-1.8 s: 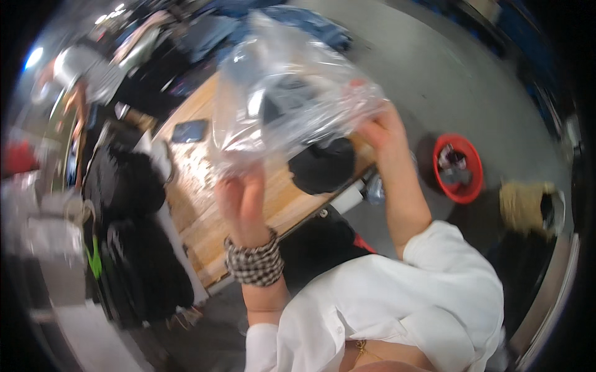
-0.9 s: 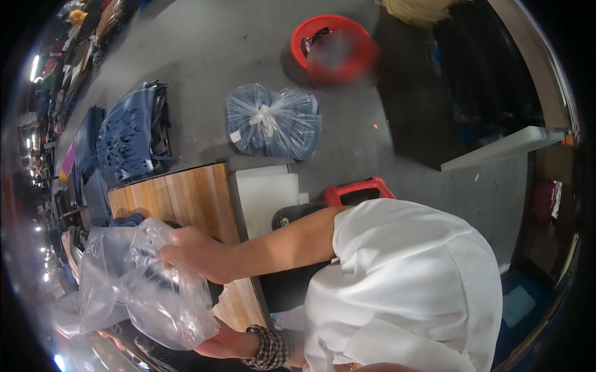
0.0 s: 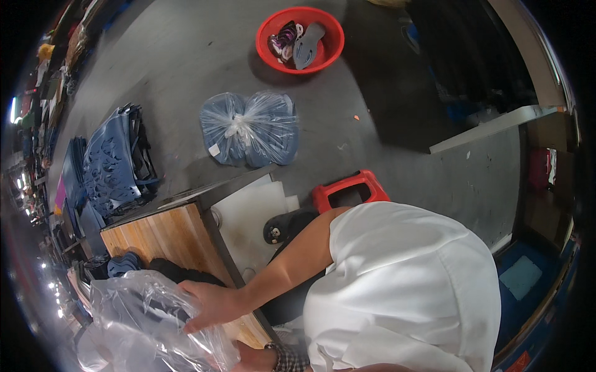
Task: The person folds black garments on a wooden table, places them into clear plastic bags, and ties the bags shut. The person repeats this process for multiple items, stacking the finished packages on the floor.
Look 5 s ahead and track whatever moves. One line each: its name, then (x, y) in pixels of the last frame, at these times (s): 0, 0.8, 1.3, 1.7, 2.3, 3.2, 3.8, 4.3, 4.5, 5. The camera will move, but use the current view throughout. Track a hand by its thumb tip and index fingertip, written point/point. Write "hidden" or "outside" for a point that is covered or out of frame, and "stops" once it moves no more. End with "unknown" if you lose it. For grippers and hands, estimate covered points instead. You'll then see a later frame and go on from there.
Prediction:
clear plastic bag: (154, 325) (159, 302) (161, 306) (157, 311) (163, 308) (185, 258) (186, 291) (194, 307) (194, 306) (196, 284)
left hand: (219, 338)/(202, 344) (217, 318)/(202, 317) (202, 325)/(199, 318) (189, 338)/(189, 327) (186, 320)/(184, 311) (187, 314)/(185, 305) (188, 328)/(187, 318) (197, 337)/(197, 327) (199, 338)/(199, 328) (175, 313)/(176, 300)
right hand: (189, 331)/(177, 300) (182, 267)/(179, 267) (180, 285)/(178, 274) (157, 276)/(164, 273) (148, 268)/(152, 264) (157, 235)/(161, 226) (152, 266)/(159, 252) (157, 260)/(170, 254) (153, 265)/(158, 254) (166, 240)/(172, 235)

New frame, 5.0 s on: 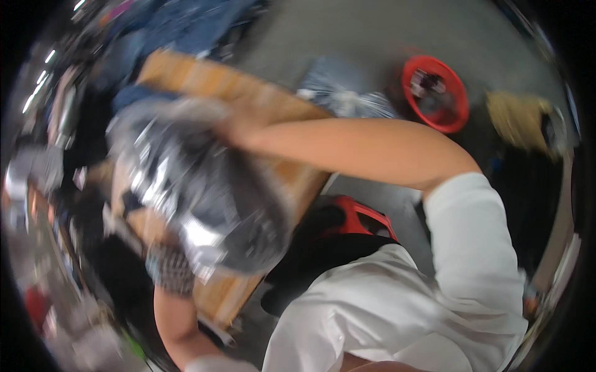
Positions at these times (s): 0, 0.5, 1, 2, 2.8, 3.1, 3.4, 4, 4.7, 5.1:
clear plastic bag: (200, 186) (228, 142) (154, 184) (237, 216) (219, 201) (161, 230) (165, 271) (147, 295) (139, 296) (173, 271)
tall stack of black insoles: (210, 191) (213, 165) (150, 235) (168, 277) (198, 219) (192, 270) stops
left hand: (160, 197)/(171, 184) (164, 159)/(178, 141) (127, 221)/(142, 208) (195, 284)/(170, 268) (152, 196)/(135, 193) (179, 269)/(145, 255) (239, 325)/(219, 308) (192, 356)/(184, 353) (42, 286)/(34, 266) unknown
right hand: (231, 121)/(238, 123) (225, 114)/(216, 130) (138, 123)/(130, 118) (156, 150)/(172, 146) (116, 156)/(130, 161) (42, 181)/(59, 162) (61, 251)/(37, 231) (59, 206)/(66, 196) (108, 291)/(48, 231) (72, 230)/(85, 238)

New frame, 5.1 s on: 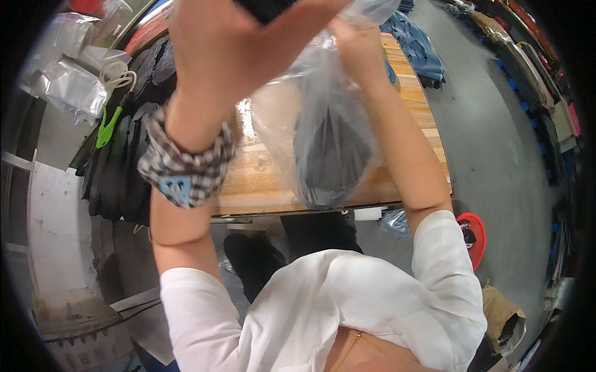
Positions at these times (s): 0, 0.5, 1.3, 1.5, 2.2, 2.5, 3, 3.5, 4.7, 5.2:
clear plastic bag: (321, 126) (325, 118) (366, 126) (371, 122) (372, 121) (350, 129) (353, 149) (367, 173) (369, 187) (375, 185)
tall stack of black insoles: (331, 149) (331, 149) (341, 147) (346, 140) (344, 136) (328, 146) (342, 164) (360, 190) (367, 193) (373, 190)
plastic bag filled with black insoles: hidden hidden (232, 272) (232, 272) (241, 254) (224, 286) (152, 339) (242, 198) (304, 176) (300, 168)
left hand: outside (345, 85)/(341, 62) (214, 250)/(200, 246) (243, 279)/(222, 286) (240, 273)/(240, 274) (209, 308)/(213, 306) (64, 337)/(70, 339) (84, 107)/(111, 120) (389, 41)/(392, 31) (399, 46)/(376, 43)
right hand: (329, 11)/(318, 25) (330, 91)/(357, 3) (351, 72)/(353, 52) (358, 59)/(359, 48) (373, 40)/(361, 40) (404, 52)/(379, 53) (425, 39)/(406, 56) (400, 59)/(373, 88) (341, 66)/(328, 73) (333, 83)/(327, 70)

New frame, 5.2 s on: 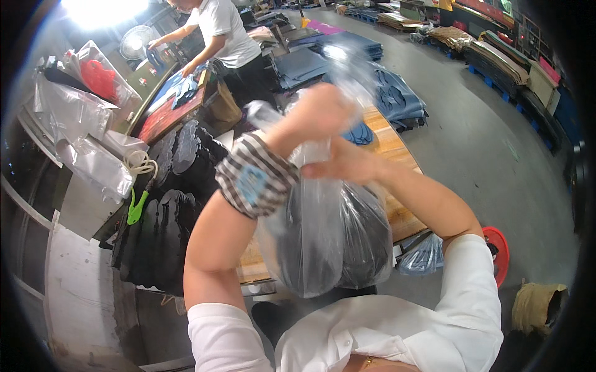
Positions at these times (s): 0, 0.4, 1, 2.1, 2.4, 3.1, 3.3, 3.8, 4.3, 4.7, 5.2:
clear plastic bag: (365, 232) (368, 237) (368, 245) (364, 234) (368, 241) (359, 238) (357, 243) (359, 242) (355, 239) (360, 238) (349, 221)
tall stack of black insoles: (363, 237) (367, 243) (366, 250) (364, 241) (367, 247) (361, 245) (359, 251) (361, 249) (355, 247) (361, 248) (347, 222)
plastic bag filled with black insoles: (303, 232) (301, 233) (304, 258) (310, 247) (311, 253) (288, 231) (290, 228) (305, 252) (304, 253) (303, 251) (298, 240)
left hand: (353, 117)/(338, 120) (310, 174)/(306, 133) (302, 190)/(323, 196) (282, 173)/(303, 179) (290, 167)/(313, 169) (329, 216)/(319, 202) (339, 245)/(337, 224) (322, 186)/(329, 161) (304, 166)/(307, 140) (321, 153)/(313, 143) (280, 153)/(274, 148)
right hand: (314, 161)/(309, 151) (307, 164)/(303, 152) (306, 172)/(301, 171) (330, 164)/(309, 156) (313, 197)/(297, 172) (318, 191)/(311, 166) (335, 190)/(322, 161) (334, 187)/(333, 164) (334, 195)/(316, 188) (342, 216)/(337, 202) (364, 240)/(366, 230)

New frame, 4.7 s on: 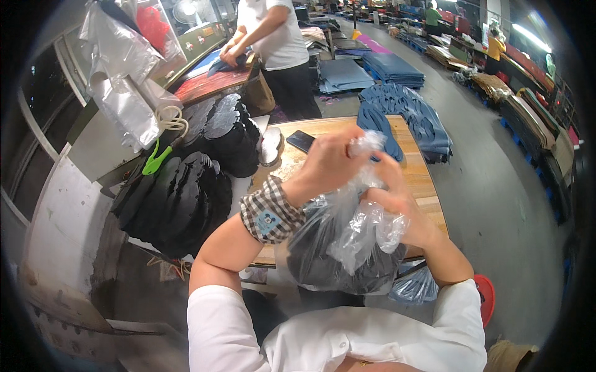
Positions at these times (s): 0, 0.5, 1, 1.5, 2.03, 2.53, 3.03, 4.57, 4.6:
clear plastic bag: (380, 242) (370, 226) (383, 234) (384, 254) (398, 253) (394, 248) (381, 251) (472, 316) (466, 307)
tall stack of black insoles: (378, 251) (368, 225) (379, 233) (384, 256) (398, 254) (394, 250) (381, 252) hidden hidden
plastic bag filled with black insoles: (319, 244) (324, 229) (331, 224) (329, 249) (347, 246) (346, 242) (332, 245) (488, 316) (471, 317)
left hand: (364, 154)/(359, 143) (322, 145)/(318, 138) (324, 164)/(322, 140) (358, 232)/(382, 206) (345, 219)/(349, 215) (332, 202)/(353, 182) (342, 188)/(339, 187) (322, 265)/(332, 245) (324, 268)/(336, 248)
right hand: (368, 217)/(367, 202) (380, 246)/(385, 237) (391, 213)/(387, 195) (344, 219)/(347, 194) (345, 207)/(348, 188) (349, 202)/(359, 184) (357, 223)/(359, 186) (472, 318)/(499, 294) (480, 324)/(508, 300)

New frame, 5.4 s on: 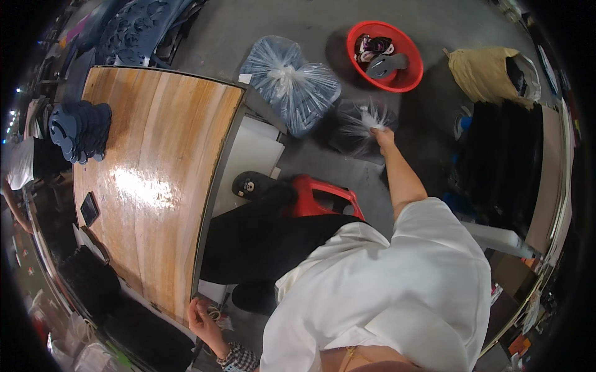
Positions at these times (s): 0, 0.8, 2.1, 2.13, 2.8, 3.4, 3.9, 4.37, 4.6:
clear plastic bag: (365, 116) (355, 138) hidden hidden hidden hidden hidden hidden hidden
tall stack of black insoles: (365, 118) (356, 140) hidden hidden hidden hidden hidden hidden hidden
plastic bag filled with black insoles: (357, 139) (346, 162) hidden hidden hidden hidden hidden hidden hidden
short stack of black insoles: hidden hidden (137, 367) (137, 367) outside (114, 339) (109, 296) (129, 278) (138, 281)
left hand: (198, 304)/(198, 298) (221, 312)/(217, 306) (167, 356)/(151, 363) (166, 356)/(150, 364) outside outside/(122, 354) (132, 292)/(111, 290) (145, 284)/(117, 285) (143, 286)/(127, 285)
right hand: (371, 127)/(376, 126) (294, 187)/(297, 183) (184, 241)/(178, 237) (184, 240)/(178, 237) (155, 265)/(146, 260) (131, 337)/(103, 315) (115, 292)/(89, 248) (122, 269)/(108, 235) (130, 261)/(119, 242)

